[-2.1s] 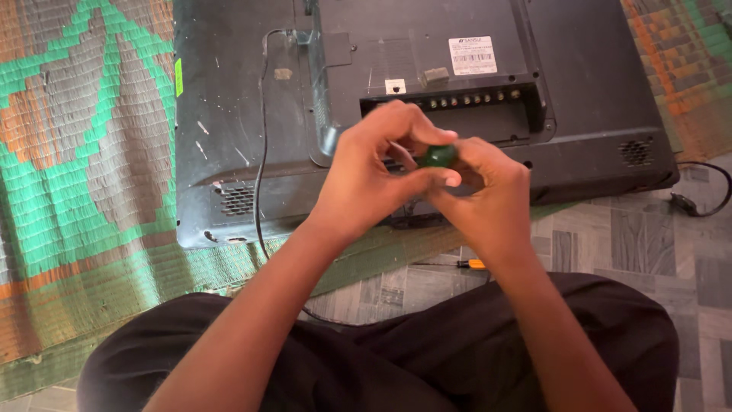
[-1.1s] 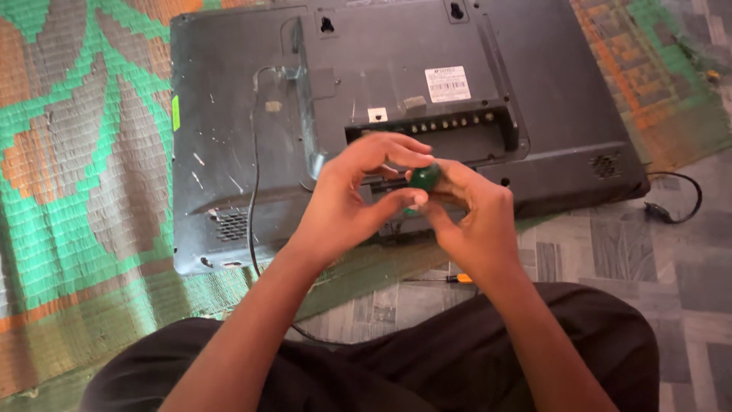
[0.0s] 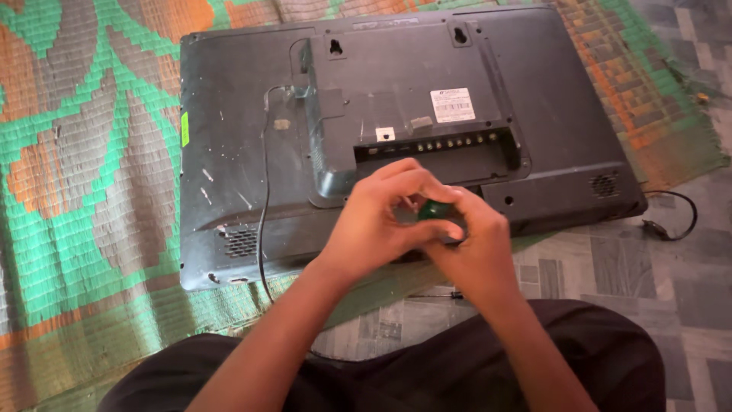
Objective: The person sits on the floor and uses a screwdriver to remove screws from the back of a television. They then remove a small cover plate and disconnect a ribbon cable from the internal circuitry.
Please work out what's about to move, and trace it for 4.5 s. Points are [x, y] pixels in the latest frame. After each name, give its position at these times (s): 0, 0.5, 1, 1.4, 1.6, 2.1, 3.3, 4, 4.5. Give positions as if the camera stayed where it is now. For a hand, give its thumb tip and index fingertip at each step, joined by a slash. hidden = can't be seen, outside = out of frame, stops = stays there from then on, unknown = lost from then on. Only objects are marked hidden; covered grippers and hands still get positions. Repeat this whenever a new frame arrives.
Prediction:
green-handled screwdriver: [432, 212] [435, 212] [439, 206] [433, 209] [433, 211] [428, 211] [386, 173] [387, 172] [428, 184]
left hand: [459, 233]/[454, 195] [453, 238]/[441, 200] [450, 226]/[454, 192] [445, 238]/[459, 197] [455, 238]/[439, 200] [450, 241]/[449, 207] [413, 192]/[397, 154] [411, 188]/[397, 152] [444, 206]/[441, 162]
right hand: [415, 228]/[430, 191] [421, 231]/[437, 193] [417, 230]/[430, 191] [422, 233]/[431, 178] [418, 231]/[442, 189] [423, 229]/[437, 190] [413, 256]/[410, 241] [421, 226]/[426, 218] [425, 238]/[447, 180]

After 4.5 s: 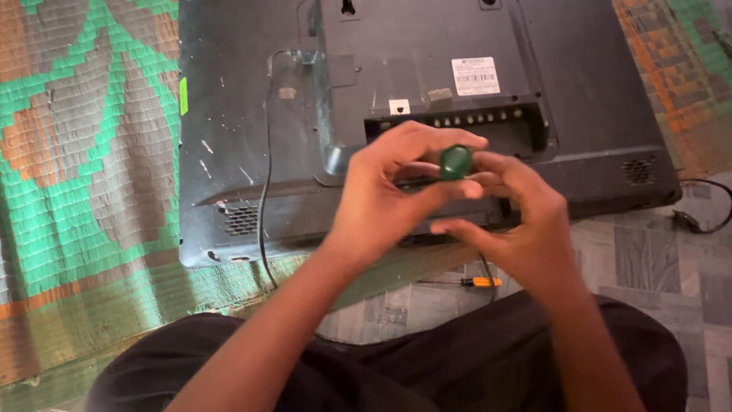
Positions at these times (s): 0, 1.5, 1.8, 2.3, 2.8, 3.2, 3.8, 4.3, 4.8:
green-handled screwdriver: [455, 166] [526, 177] [529, 176] [530, 177] [524, 176] [523, 177] [519, 187] [507, 208] [523, 207]
left hand: [471, 191]/[472, 142] [449, 207]/[463, 208] [450, 209]/[464, 210] [451, 209]/[465, 212] [506, 193]/[520, 141] [513, 187]/[545, 143] [523, 201]/[510, 170] [540, 227]/[551, 190] [530, 229]/[526, 190]
right hand: [443, 223]/[471, 161] [502, 200]/[504, 179] [503, 199]/[505, 177] [502, 201]/[505, 180] [505, 199]/[503, 180] [506, 206]/[503, 191] [501, 202]/[507, 162] [496, 223]/[502, 190] [500, 224]/[512, 167]

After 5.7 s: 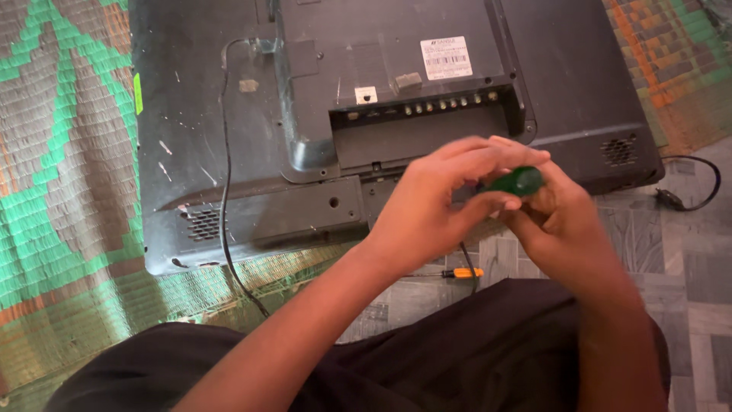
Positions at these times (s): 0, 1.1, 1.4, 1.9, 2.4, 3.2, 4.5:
green-handled screwdriver: [514, 183] [514, 188] [500, 195] [501, 193] [509, 189] [453, 112] [397, 86]
left hand: [514, 207]/[531, 163] [517, 209]/[521, 162] [522, 216]/[523, 177] [527, 219]/[530, 174] [511, 210]/[517, 163] [453, 123]/[449, 76] [396, 87]/[387, 58]
right hand: [495, 210]/[496, 145] [489, 206]/[500, 170] [493, 211]/[497, 157] [494, 211]/[503, 163] [487, 208]/[495, 182] [467, 207]/[468, 190] [426, 191]/[431, 184]

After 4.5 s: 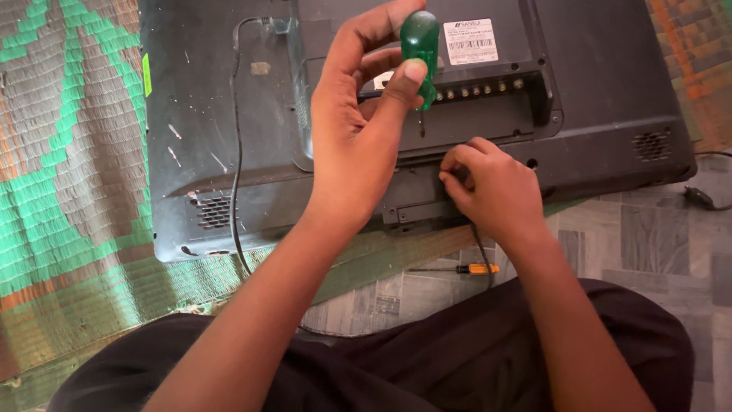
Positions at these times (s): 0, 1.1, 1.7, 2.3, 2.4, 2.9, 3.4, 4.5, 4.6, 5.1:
green-handled screwdriver: [421, 66] [429, 74] [436, 71] [439, 73] [436, 73] [438, 76] [436, 77] [530, 131] [590, 118] [595, 113]
small black cover plate: [431, 217] [426, 215] [426, 219] [429, 227] [428, 222] [430, 257] [428, 265] [441, 229] [441, 229] [451, 235]
left hand: [420, 67]/[412, 35] [427, 77]/[425, 34] [434, 79]/[430, 34] [435, 80]/[434, 35] [434, 83]/[433, 39] [436, 86]/[436, 38] [434, 90]/[435, 41] [506, 151]/[513, 91] [466, 158]/[460, 146] [414, 240]/[423, 235]
right hand: [442, 180]/[448, 172] [429, 234]/[433, 208] [436, 236]/[432, 209] [441, 239]/[439, 214] [442, 236]/[445, 209] [443, 272]/[446, 242] [458, 255]/[454, 245] [503, 150]/[514, 131] [557, 113]/[570, 100] [575, 94]/[595, 90]

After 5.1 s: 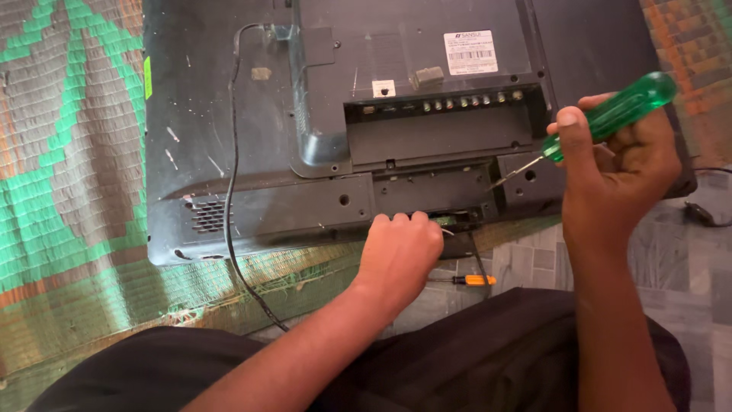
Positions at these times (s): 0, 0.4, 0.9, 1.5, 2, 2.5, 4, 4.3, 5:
green-handled screwdriver: [589, 128] [568, 137] [543, 148] [513, 165] [511, 168] [503, 174] [487, 176] [487, 178] [487, 186]
small black cover plate: [448, 245] [451, 251] [432, 252] stops
left hand: [411, 250]/[421, 245] [424, 267]/[427, 266] [398, 283]/[385, 268] [402, 227]/[416, 234] [407, 232]/[414, 236] [421, 197]/[432, 191] [493, 197]/[517, 152] [500, 201]/[505, 153] [505, 211]/[518, 169]
right hand: [569, 110]/[589, 106] [540, 122]/[558, 122] [514, 142]/[530, 139] [479, 177]/[491, 162] [476, 181]/[487, 165] [476, 195]/[480, 173] [479, 206]/[478, 144] [478, 200]/[477, 169] [478, 206]/[480, 171]

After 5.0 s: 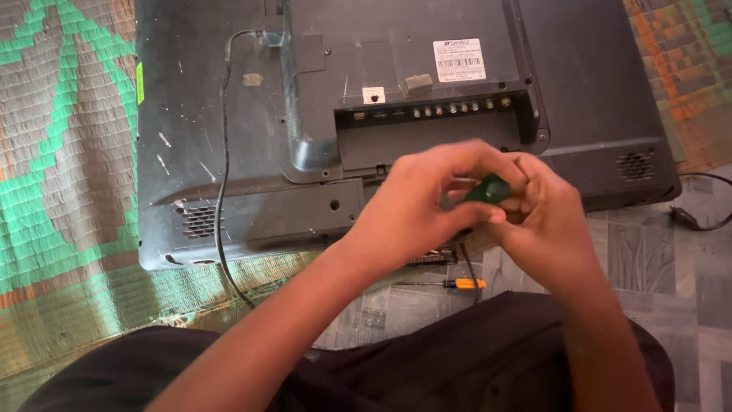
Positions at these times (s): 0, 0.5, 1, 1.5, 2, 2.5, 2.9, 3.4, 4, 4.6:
green-handled screwdriver: [486, 192] [498, 192] [493, 196] [490, 194] [491, 197] [487, 192] [494, 192] [495, 186] [483, 188] [469, 200]
left hand: [503, 217]/[516, 176] [497, 212]/[511, 167] [497, 222]/[497, 173] [500, 223]/[505, 171] [500, 223]/[494, 174] [500, 217]/[507, 170] [496, 214]/[509, 167] [489, 201]/[511, 160] [483, 211]/[501, 160] [492, 221]/[501, 176]
right hand: [476, 212]/[479, 177] [474, 215]/[477, 169] [472, 219]/[469, 182] [477, 217]/[467, 194] [474, 213]/[479, 167] [468, 210]/[476, 173] [464, 225]/[462, 186] [473, 212]/[473, 165] [469, 211]/[468, 167] [461, 226]/[457, 173]

